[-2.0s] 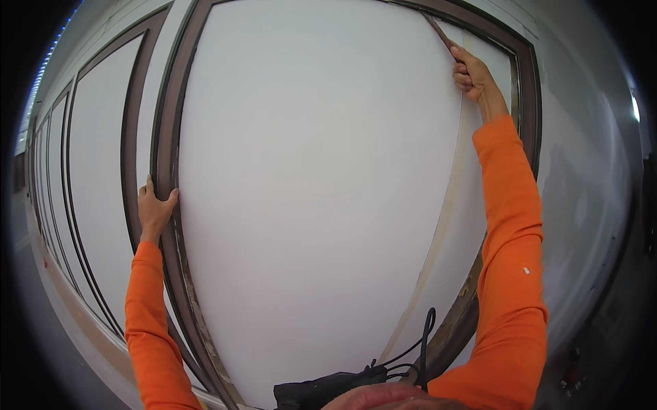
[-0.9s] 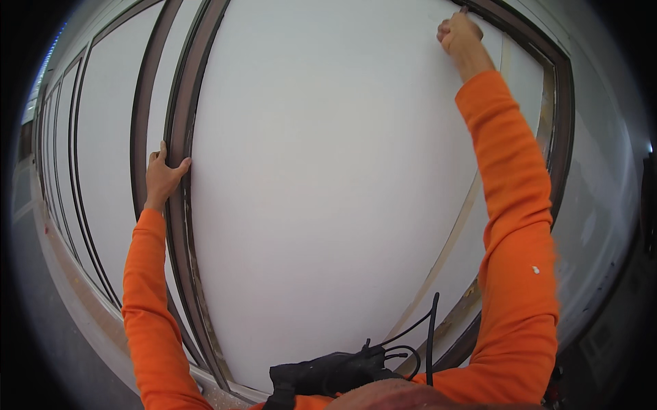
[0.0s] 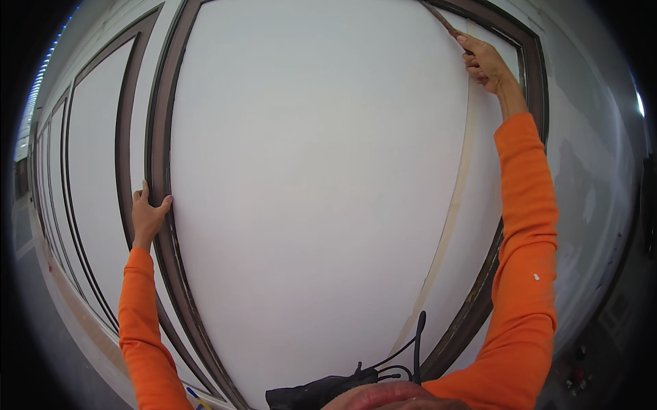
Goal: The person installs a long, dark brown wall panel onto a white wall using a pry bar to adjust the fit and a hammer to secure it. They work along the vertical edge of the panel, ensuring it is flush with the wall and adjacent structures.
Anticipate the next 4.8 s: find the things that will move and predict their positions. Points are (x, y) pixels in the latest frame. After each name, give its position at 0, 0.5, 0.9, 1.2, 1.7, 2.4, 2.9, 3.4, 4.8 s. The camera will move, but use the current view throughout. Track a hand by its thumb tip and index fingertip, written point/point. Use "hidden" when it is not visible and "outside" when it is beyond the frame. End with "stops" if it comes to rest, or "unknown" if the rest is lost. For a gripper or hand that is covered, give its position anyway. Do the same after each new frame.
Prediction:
rusty metal pry bar: (450, 29) (445, 10) (420, 4) (430, 15) (408, 3) outside (398, 15) (373, 37) (532, 115)
dark brown wall panel frame: (159, 187) (158, 190) (157, 191) (156, 195) (163, 195) (161, 195) (161, 196) (163, 192) (200, 202)
left hand: (167, 197)/(143, 179) (166, 198)/(142, 180) (164, 197)/(140, 179) (165, 199)/(141, 181) (172, 198)/(145, 180) (171, 199)/(145, 180) (169, 201)/(145, 183) (171, 198)/(147, 180) (508, 214)/(512, 207)
right hand: (461, 35)/(453, 34) (448, 15)/(455, 23) (427, 6)/(440, 25) (429, 17)/(442, 37) outside/(424, 19) (404, 3)/(413, 22) (400, 20)/(406, 40) (390, 54)/(388, 56) (525, 133)/(519, 139)

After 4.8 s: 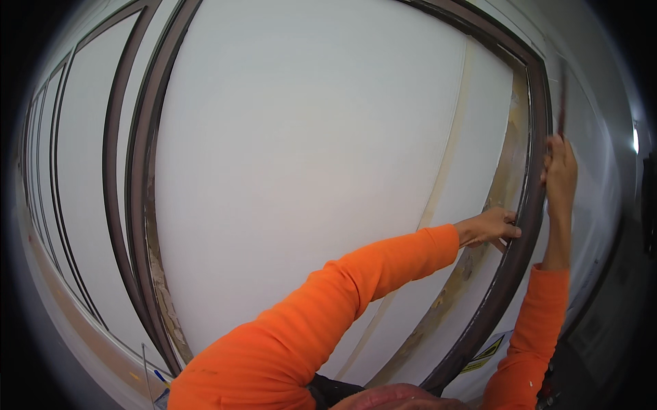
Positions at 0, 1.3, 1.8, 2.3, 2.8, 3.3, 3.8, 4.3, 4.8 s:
rusty metal pry bar: (562, 118) outside outside outside outside outside outside outside outside
dark brown wall panel frame: (137, 184) (123, 195) (128, 150) (136, 149) (135, 148) (133, 146) (140, 151) (140, 151) (135, 154)
left hand: (520, 234)/(522, 226) (500, 235)/(515, 221) (154, 152)/(126, 137) (146, 158)/(124, 149) (144, 154)/(124, 142) (142, 153)/(123, 143) (147, 154)/(129, 143) stops
right hand: (552, 137)/(542, 145) (363, 6)/outside outside (373, 0)/outside (387, 1)/(394, 2) outside outside outside outside

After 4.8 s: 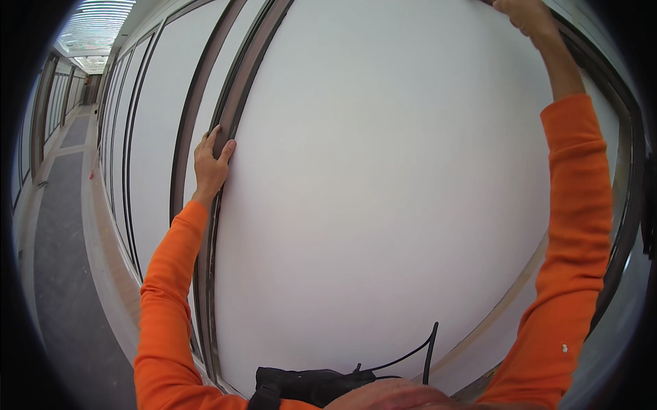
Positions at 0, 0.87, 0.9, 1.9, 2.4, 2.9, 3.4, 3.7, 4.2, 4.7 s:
rusty metal pry bar: (491, 3) outside outside (474, 0) (478, 19) (483, 15) (490, 12) (452, 16) (605, 147) (622, 257)
dark brown wall panel frame: (225, 135) (227, 136) (226, 133) (229, 129) (222, 128) (237, 130) (228, 127) (227, 130) (215, 130) (236, 124)
left hand: (235, 141)/(220, 125) (236, 142)/(215, 120) (236, 141)/(215, 119) (239, 140)/(212, 107) (232, 142)/(212, 107) (236, 140)/(216, 106) (231, 140)/(209, 106) (231, 143)/(212, 107) (224, 140)/(207, 109) (348, 92)/(352, 78)
right hand: (504, 11)/(509, 19) outside/(507, 6) outside/(507, 5) (474, 11)/(474, 16) (479, 26)/(480, 31) outside (499, 24)/(493, 19) (465, 35)/(464, 22) (604, 180)/(607, 182) (611, 267)/(601, 268)

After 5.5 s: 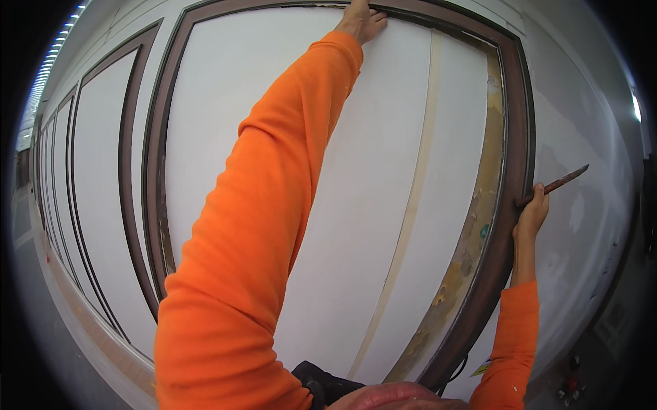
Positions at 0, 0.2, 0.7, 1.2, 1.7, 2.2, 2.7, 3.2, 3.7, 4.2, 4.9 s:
rusty metal pry bar: (552, 187) (558, 188) (559, 185) (571, 184) (459, 65) (414, 13) (408, 6) (377, 7) (376, 10) (350, 22) (352, 11)
dark brown wall panel frame: (154, 164) (161, 174) (160, 180) (160, 188) (162, 178) (164, 154) (158, 162) (153, 176) (157, 177) (160, 158) (153, 198)
left hand: outside/(371, 7) (366, 1)/(374, 9) outside/(370, 2) (373, 4)/(380, 2) (381, 6)/(388, 1) (380, 4)/(386, 4) (384, 3)/(389, 4) (352, 47)/(361, 45) (358, 40)/(362, 44) (328, 23)/(337, 39) (337, 59)/(333, 53)
right hand: (541, 183)/(531, 185) (547, 186)/(538, 188) (548, 185)/(540, 189) (556, 188)/(553, 193) (462, 77)/(465, 83) (414, 18)/(425, 22) (409, 3)/(417, 10) (381, 10)/(399, 17) (376, 13)/(394, 23) (350, 26)/(345, 32) (354, 12)/(355, 24)

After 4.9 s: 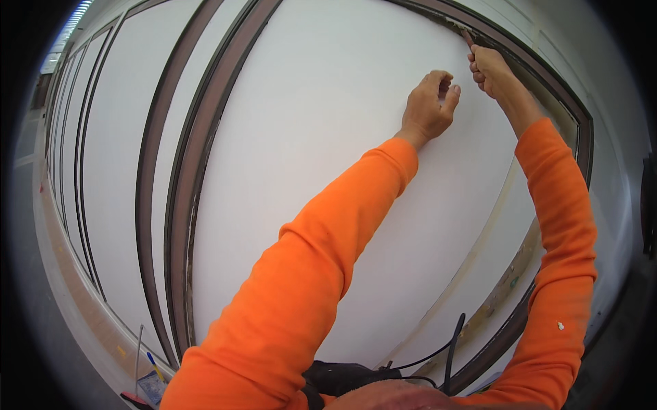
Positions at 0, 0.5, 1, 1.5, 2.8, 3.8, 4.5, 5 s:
rusty metal pry bar: (470, 43) (475, 39) (493, 53) (478, 3) stops
dark brown wall panel frame: (188, 169) (180, 177) (210, 133) (104, 231) stops
left hand: (457, 89)/(451, 80) (466, 84)/(462, 79) (399, 103)/(404, 91) (327, 117)/(331, 86) (282, 314)/(286, 312) outside outside outside
right hand: (472, 45)/(470, 57) (475, 45)/(471, 51) (495, 61)/(493, 52) (554, 64)/(549, 56) (493, 373)/(491, 375) outside outside outside

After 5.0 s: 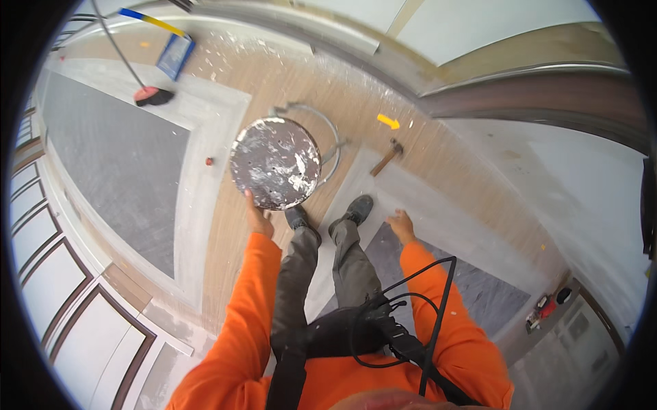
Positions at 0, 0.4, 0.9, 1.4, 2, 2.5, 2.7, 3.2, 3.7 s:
wooden-handled claw hammer: (387, 158) (397, 158) (374, 190) (176, 247) hidden hidden hidden hidden hidden
round paint-spattered stool: (275, 164) (243, 155) (255, 148) (112, 229) hidden hidden hidden hidden hidden
left hand: (247, 189)/(254, 190) (209, 174)/(217, 168) (227, 185)/(235, 184) (169, 255)/(124, 226) unknown
right hand: (385, 215)/(395, 209) (383, 168)/(400, 175) (389, 198)/(393, 202) (182, 308)/(180, 262) unknown

